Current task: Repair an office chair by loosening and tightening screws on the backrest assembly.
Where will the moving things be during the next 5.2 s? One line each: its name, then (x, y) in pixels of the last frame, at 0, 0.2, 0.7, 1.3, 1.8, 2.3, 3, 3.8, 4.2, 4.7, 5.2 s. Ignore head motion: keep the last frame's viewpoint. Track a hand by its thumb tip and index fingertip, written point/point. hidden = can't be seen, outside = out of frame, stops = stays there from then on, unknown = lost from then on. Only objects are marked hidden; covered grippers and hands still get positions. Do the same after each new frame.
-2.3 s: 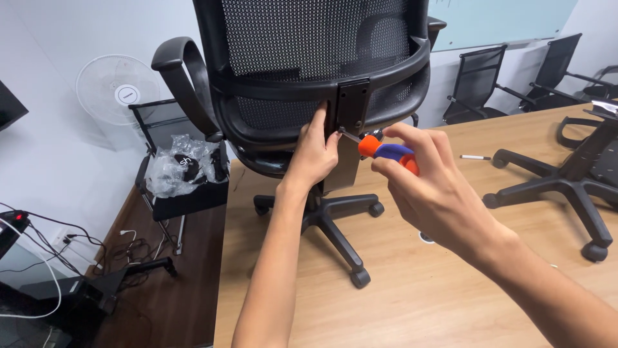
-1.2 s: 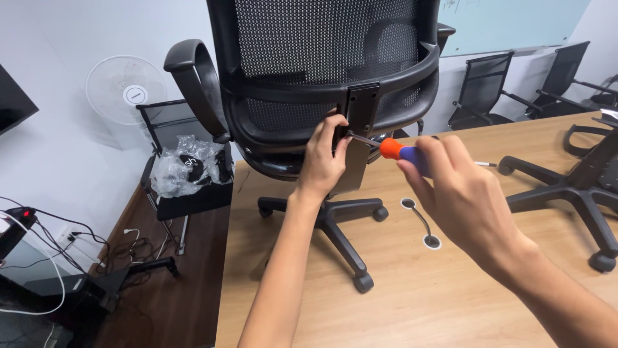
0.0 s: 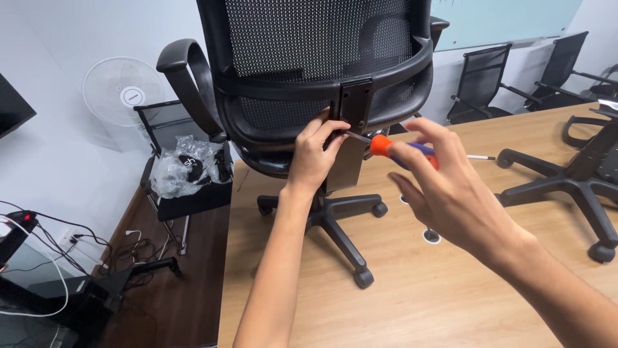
right hand: (398, 173)/(390, 151) (400, 169)/(408, 144) (410, 179)/(386, 151) (406, 179)/(389, 153) (402, 167)/(409, 146) (412, 178)/(387, 162) (411, 187)/(393, 171) (408, 186)/(393, 169) (400, 178)/(403, 153) (406, 193)/(396, 180) (399, 182)/(394, 154)

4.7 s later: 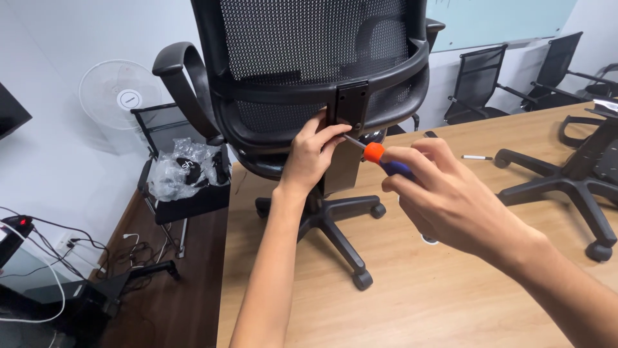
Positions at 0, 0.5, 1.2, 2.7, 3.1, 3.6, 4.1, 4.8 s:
orange and blue screwdriver: (380, 156) (386, 152) (389, 151) (390, 149) (386, 154) (385, 152) (393, 153) (383, 157)
right hand: (401, 195)/(392, 182) (395, 184)/(389, 157) (403, 171)/(413, 144) (389, 187)/(391, 138) (399, 184)/(397, 150) (395, 174)/(396, 151) (407, 174)/(413, 148) (413, 198)/(390, 177)

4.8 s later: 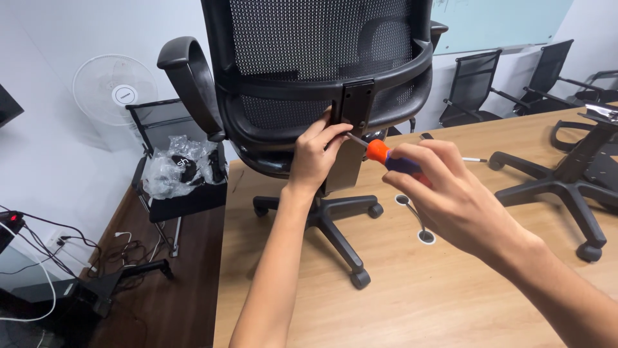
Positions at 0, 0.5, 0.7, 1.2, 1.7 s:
right hand: (413, 195)/(390, 174) (414, 197)/(396, 181) (409, 193)/(390, 175) (408, 191)/(386, 175) (393, 185)/(406, 155)

